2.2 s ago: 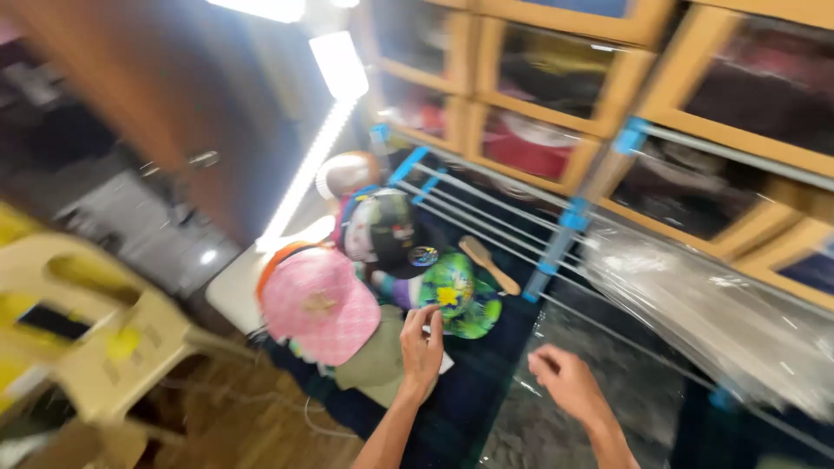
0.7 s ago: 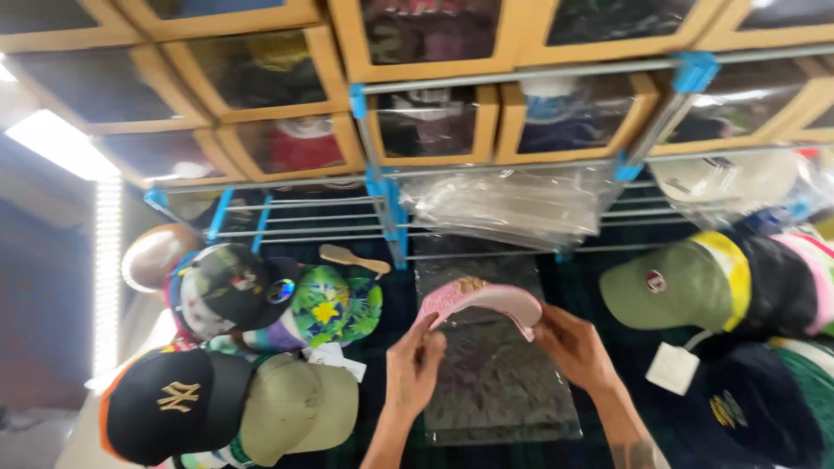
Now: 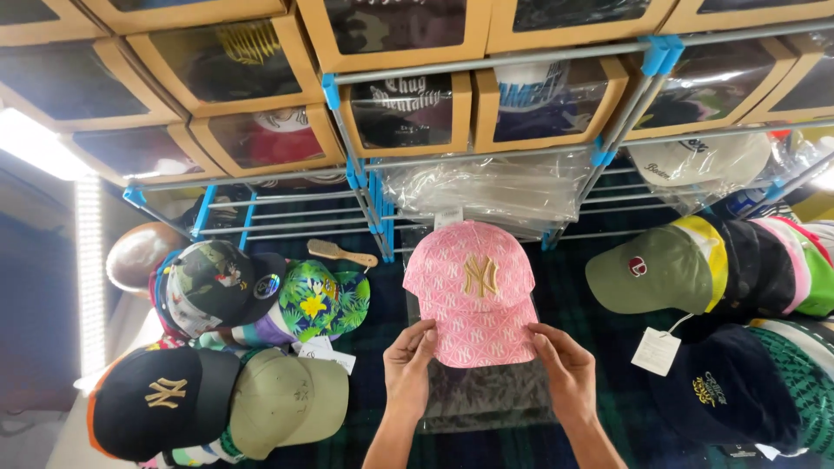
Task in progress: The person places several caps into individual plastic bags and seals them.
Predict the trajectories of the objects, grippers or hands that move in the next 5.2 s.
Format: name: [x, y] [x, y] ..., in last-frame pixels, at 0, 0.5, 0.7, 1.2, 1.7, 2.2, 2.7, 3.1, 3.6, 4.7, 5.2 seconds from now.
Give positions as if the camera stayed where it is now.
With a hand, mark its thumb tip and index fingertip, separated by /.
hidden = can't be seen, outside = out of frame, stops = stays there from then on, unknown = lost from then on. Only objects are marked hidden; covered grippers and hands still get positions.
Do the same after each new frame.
pink patterned NY cap: [473, 289] [464, 345] [458, 368] [460, 307] [486, 304] [461, 300] [558, 334] [551, 448] [531, 432] [482, 362] [469, 332]
clear plastic bag: [480, 341] [480, 341] [480, 341] [480, 341] [480, 341] [480, 341] [480, 341] [477, 314] [494, 304] [472, 313] [469, 317]
left hand: [434, 334]/[437, 322] [514, 388]/[502, 370] [530, 382]/[516, 362] [419, 342]/[428, 336] [456, 324]/[466, 328] [449, 323]/[460, 322] [480, 416]/[472, 379] [472, 382]/[469, 387] [472, 370]/[484, 371] [488, 387]/[499, 382] [483, 391]/[489, 393]
right hand: [537, 339]/[529, 327] [531, 295]/[490, 300] [495, 291]/[471, 320] [502, 355]/[499, 334] [427, 381]/[441, 357] [459, 392]/[467, 370] [598, 377]/[595, 357] [599, 454]/[581, 441] [577, 447]/[564, 441] [516, 413]/[507, 390] [507, 362]/[507, 355]

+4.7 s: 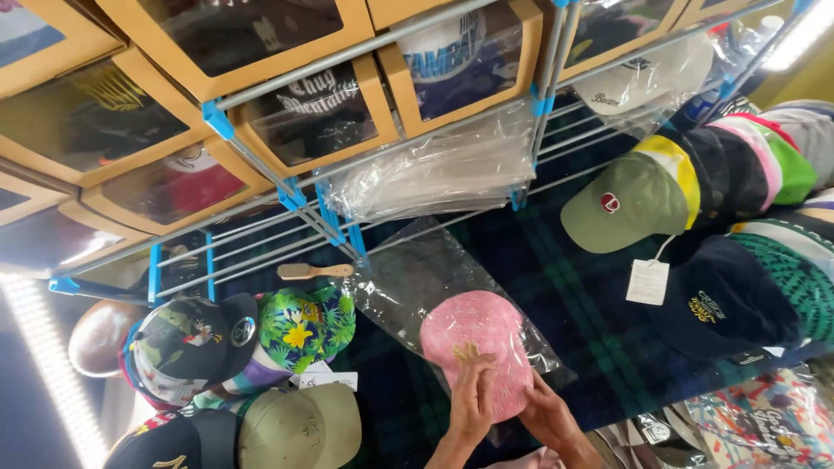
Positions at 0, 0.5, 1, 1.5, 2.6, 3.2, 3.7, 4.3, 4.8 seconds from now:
pink patterned NY cap: [478, 349] [460, 321] [480, 329] [466, 307] [458, 290] [458, 290] [458, 290] [466, 285] [464, 292]
clear plastic bag: [450, 310] [452, 311] [476, 342] [463, 320] [485, 339] [491, 340] [489, 345] [493, 343] [487, 339]
left hand: [488, 376]/[498, 366] [486, 378]/[493, 378] [519, 389]/[523, 395] [494, 377]/[499, 386] [436, 360]/[436, 363] [424, 349]/[430, 354] [450, 377]/[428, 370] [465, 419]/[469, 434] [438, 343]/[422, 335]
right hand: [527, 387]/[513, 364] [506, 337]/[505, 329] [533, 372]/[537, 354] [516, 331]/[531, 303] [595, 389]/[598, 405] [552, 318]/[549, 324] [523, 309]/[534, 296] [410, 322]/[406, 301] [528, 311]/[531, 314]

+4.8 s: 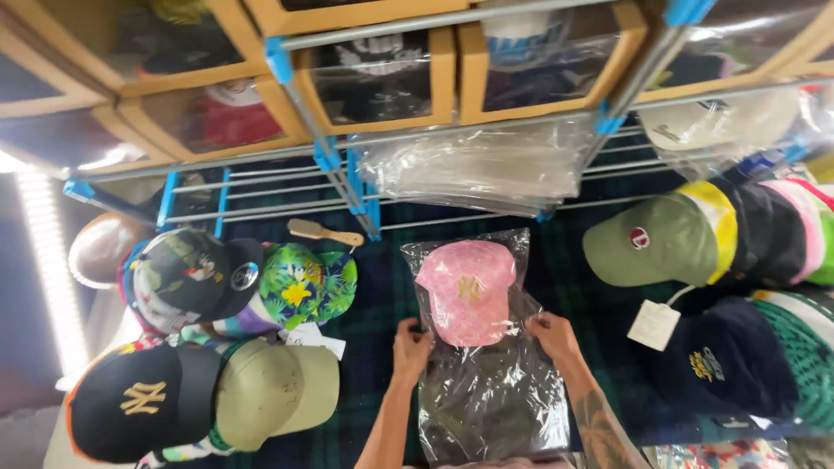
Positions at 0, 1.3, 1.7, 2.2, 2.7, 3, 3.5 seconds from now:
pink patterned NY cap: [468, 290] [477, 347] [477, 347] [477, 347] [477, 347] [487, 346] [560, 322]
clear plastic bag: [480, 341] [482, 348] [483, 345] [481, 349] [482, 349] [495, 347] [561, 322]
left hand: [430, 334]/[415, 322] [432, 411]/[434, 391] [472, 376]/[461, 340] [469, 379]/[460, 343] [458, 377]/[439, 349] [449, 374]/[428, 374] [528, 362]/[526, 345]
right hand: [527, 324]/[528, 328] [568, 402]/[558, 392] [497, 365]/[508, 331] [498, 369]/[512, 334] [514, 375]/[523, 348] [507, 385]/[504, 394] [588, 390]/[586, 374]

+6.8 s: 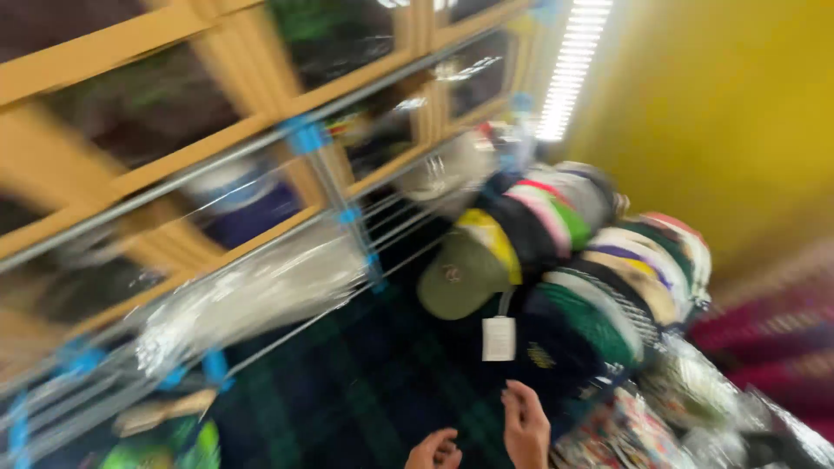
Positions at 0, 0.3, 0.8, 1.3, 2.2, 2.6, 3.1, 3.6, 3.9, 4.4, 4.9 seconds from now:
clear plastic bag: hidden hidden [217, 309] [249, 417] outside [300, 453] [322, 439] [313, 440] [317, 423] [334, 388] [336, 392]
left hand: [461, 451]/[457, 431] outside/[372, 455] [168, 356]/[168, 349] outside [284, 459]/outside outside outside outside outside [388, 444]/[375, 420] outside/[386, 447]
right hand: [509, 395]/[508, 383] [377, 390]/[372, 384] [240, 330]/[238, 321] [322, 370]/[316, 378] [301, 463]/outside [357, 384]/[349, 401] [421, 330]/[408, 345] [342, 324]/[343, 325] [358, 321]/[359, 325] [393, 461]/[396, 457] [417, 454]/[412, 457]

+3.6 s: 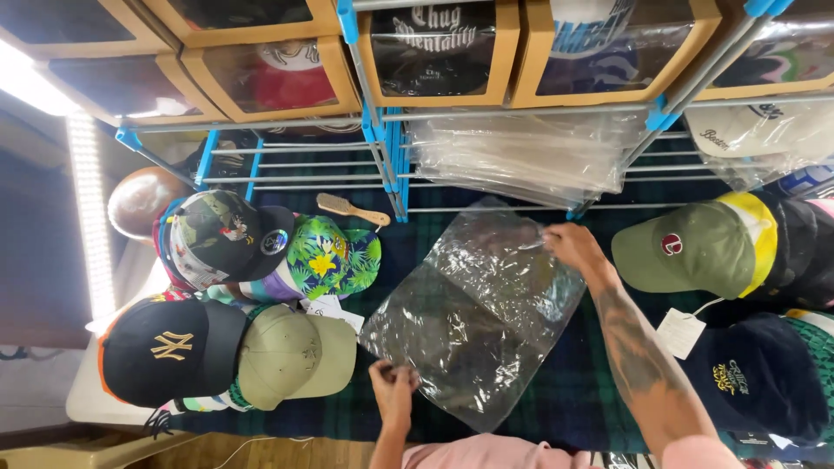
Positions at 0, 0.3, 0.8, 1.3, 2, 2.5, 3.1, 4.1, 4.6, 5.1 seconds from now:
clear plastic bag: [476, 313] [469, 301] [504, 284] [500, 288] [502, 293] [491, 281] [485, 285] [485, 264] stops
black cap with gold NY logo: [172, 352] [172, 352] [172, 352] [172, 352] [172, 352] [172, 352] [172, 352] [172, 352] [186, 350] [142, 329]
left hand: [403, 369]/[392, 363] [386, 335]/[349, 325] [532, 357]/[524, 331] [518, 380]/[518, 357] [482, 319]/[482, 322] [497, 365]/[476, 330] [467, 349]/[465, 340] [221, 395]/[210, 405] [225, 379]/[227, 385] [196, 375]/[189, 332]
right hand: [546, 235]/[540, 237] [559, 241]/[553, 244] [521, 372]/[523, 370] [543, 380]/[537, 380] [519, 405]/[524, 426] [511, 365]/[507, 350] [508, 383]/[507, 364] [256, 316]/[268, 304] [245, 326]/[270, 312] [297, 273]/[299, 275]

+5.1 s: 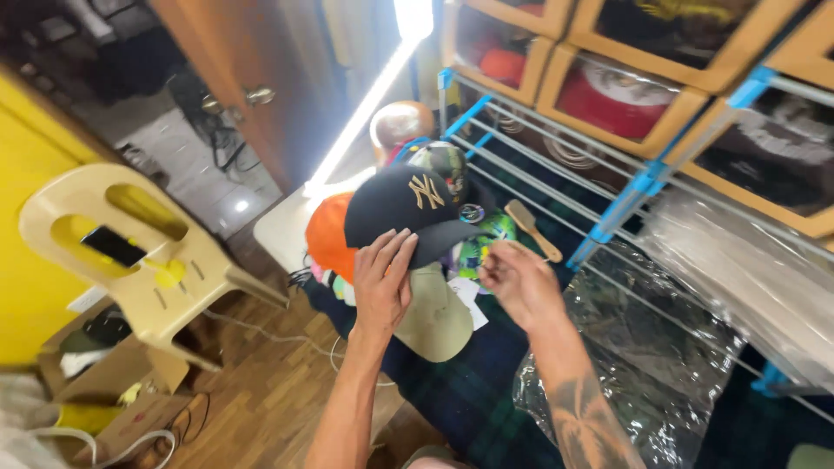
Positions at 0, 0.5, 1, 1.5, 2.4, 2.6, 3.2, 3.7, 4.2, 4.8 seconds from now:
clear plastic bag: [632, 365] [632, 365] [632, 365] [632, 365] [632, 365] [632, 365] [653, 378] [652, 366] [650, 379] [631, 393]
black cap with gold NY logo: [408, 211] [667, 394] [692, 439] [643, 371] [684, 401] [695, 441] outside outside [639, 424] [642, 350]
left hand: [402, 266]/[417, 234] [610, 330]/[591, 365] [624, 407]/[645, 396] [599, 416]/[600, 391] [644, 393]/[645, 377] [646, 444]/[615, 428] [609, 396]/[595, 397] [584, 396]/[602, 397] [633, 455]/[634, 449] outside
right hand: [495, 247]/[493, 250] [681, 398]/[676, 400] [710, 420]/[715, 395] [660, 432]/[699, 429] outside outside outside outside outside [584, 409]/[635, 399]

